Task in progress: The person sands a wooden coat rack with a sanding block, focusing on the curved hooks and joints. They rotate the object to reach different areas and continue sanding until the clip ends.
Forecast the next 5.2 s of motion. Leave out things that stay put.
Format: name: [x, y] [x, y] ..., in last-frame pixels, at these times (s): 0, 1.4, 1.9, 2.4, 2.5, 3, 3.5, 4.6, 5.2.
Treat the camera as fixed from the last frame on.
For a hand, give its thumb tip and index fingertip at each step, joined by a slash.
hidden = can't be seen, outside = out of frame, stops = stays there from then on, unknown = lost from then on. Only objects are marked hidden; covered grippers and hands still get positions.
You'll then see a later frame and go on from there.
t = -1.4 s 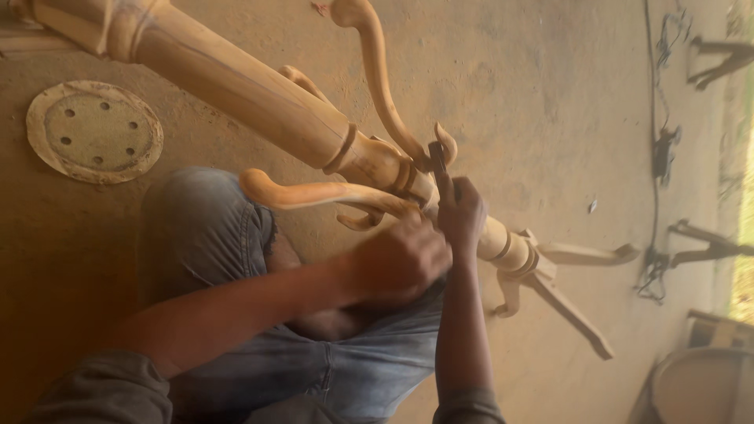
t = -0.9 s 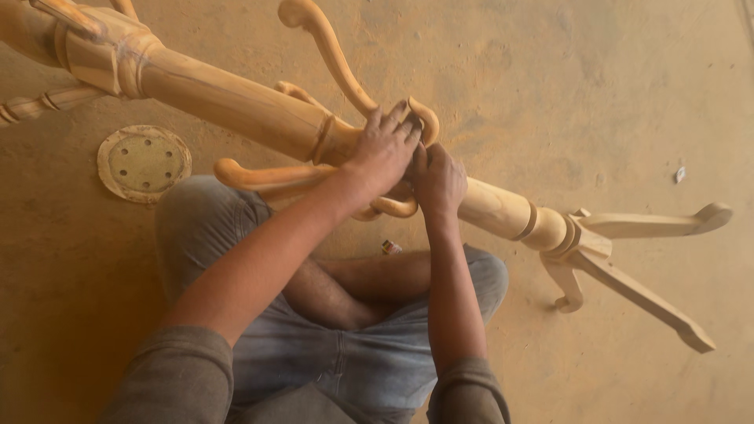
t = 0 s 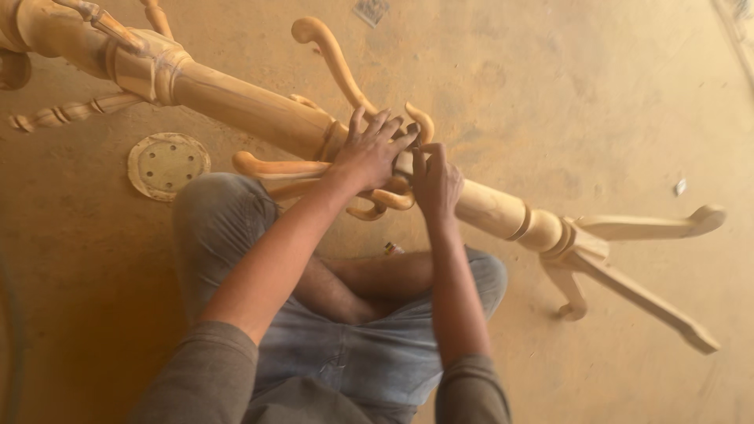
wooden coat rack: [377, 157] [390, 171] [385, 169] [387, 166] [387, 167] [394, 169] [395, 167] [399, 169] [402, 164]
thin dark sanding block: [416, 141] [444, 170] [418, 140] [420, 147] [418, 135] [442, 164] [427, 146] [431, 142] [432, 136]
left hand: [381, 158]/[415, 129] [396, 166]/[407, 108] [390, 167]/[406, 109] [389, 164]/[410, 114] [391, 167]/[406, 117] [396, 158]/[409, 113] [402, 159]/[412, 110] [405, 168]/[418, 110] [407, 168]/[414, 116]
right hand: [416, 152]/[425, 153] [451, 190]/[442, 167] [424, 159]/[422, 145] [427, 159]/[420, 137] [427, 164]/[421, 136] [443, 183]/[452, 166] [429, 152]/[427, 146] [434, 150]/[432, 153] [435, 149]/[436, 159]

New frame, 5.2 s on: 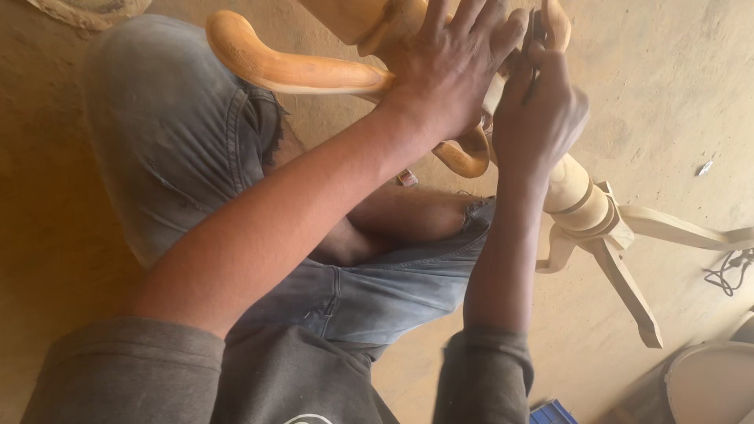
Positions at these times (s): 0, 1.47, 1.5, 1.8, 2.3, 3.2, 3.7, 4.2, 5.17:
wooden coat rack: [465, 73] [490, 95] [492, 80] [488, 84] [464, 84] [429, 86] [413, 89] [403, 90] [400, 88]
thin dark sanding block: [533, 49] hidden hidden [542, 83] [588, 182] [470, 95] [459, 95] [455, 98] [440, 91]
left hand: [472, 85]/[523, 2] [503, 87]/outside [504, 82]/outside [504, 77]/outside [487, 73]/outside [444, 81]/[489, 8] [446, 103]/[441, 28] [450, 98]/[434, 39] [434, 89]/[416, 52]
right hand: [530, 74]/[520, 86] [553, 59]/[559, 61] [555, 54]/[556, 60] [546, 62]/[547, 85] [568, 188]/[589, 176] [481, 108]/[488, 117] [477, 115]/[487, 99] [465, 117]/[479, 107] [514, 98]/[527, 89]

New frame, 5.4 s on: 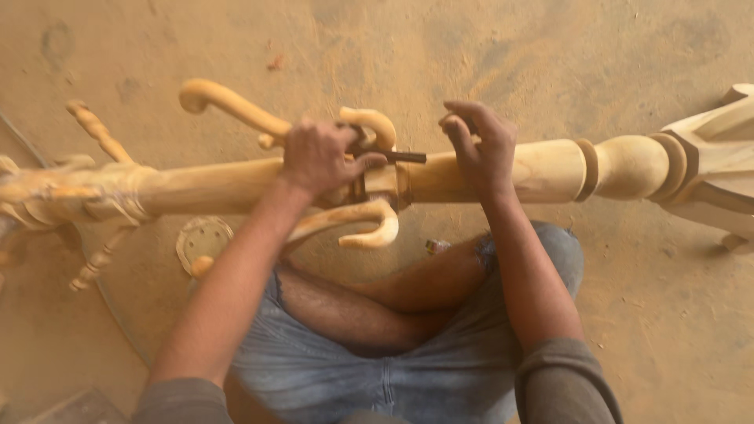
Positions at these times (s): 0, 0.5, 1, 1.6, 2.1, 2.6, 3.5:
thin dark sanding block: [396, 157] [393, 150] [395, 152] [392, 145] [370, 165] [395, 149] [406, 152]
left hand: [390, 164]/[358, 152] [387, 157]/[332, 169] [393, 160]/[339, 161] [369, 156]/[347, 156] [359, 171]/[338, 164] [398, 160]/[370, 104] [378, 135]/[376, 104]
right hand: [451, 114]/[450, 102] [458, 114]/[450, 104] [456, 109]/[448, 103] [470, 101]/[464, 100] [409, 159]/[413, 138] [415, 151]/[413, 139] [420, 142]/[426, 146]

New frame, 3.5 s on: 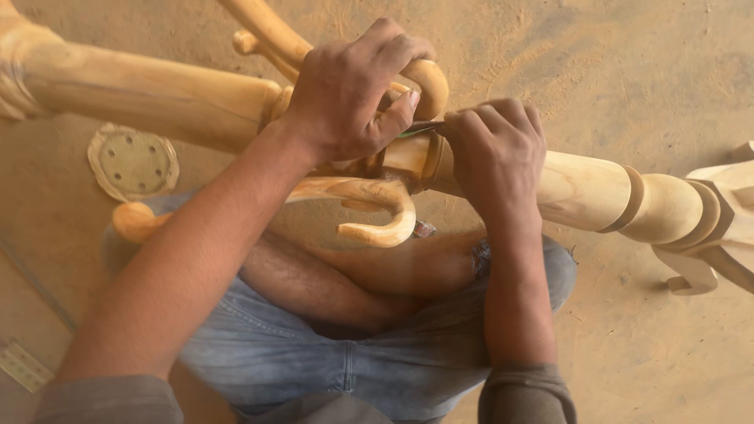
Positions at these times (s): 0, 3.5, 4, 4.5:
wooden coat rack: [371, 147] hidden hidden [329, 148]
thin dark sanding block: [429, 127] [459, 196] [417, 168] [368, 235]
right hand: [449, 121]/[455, 129] [442, 206]/[452, 202] [408, 193]/[414, 199] [363, 235]/[375, 236]

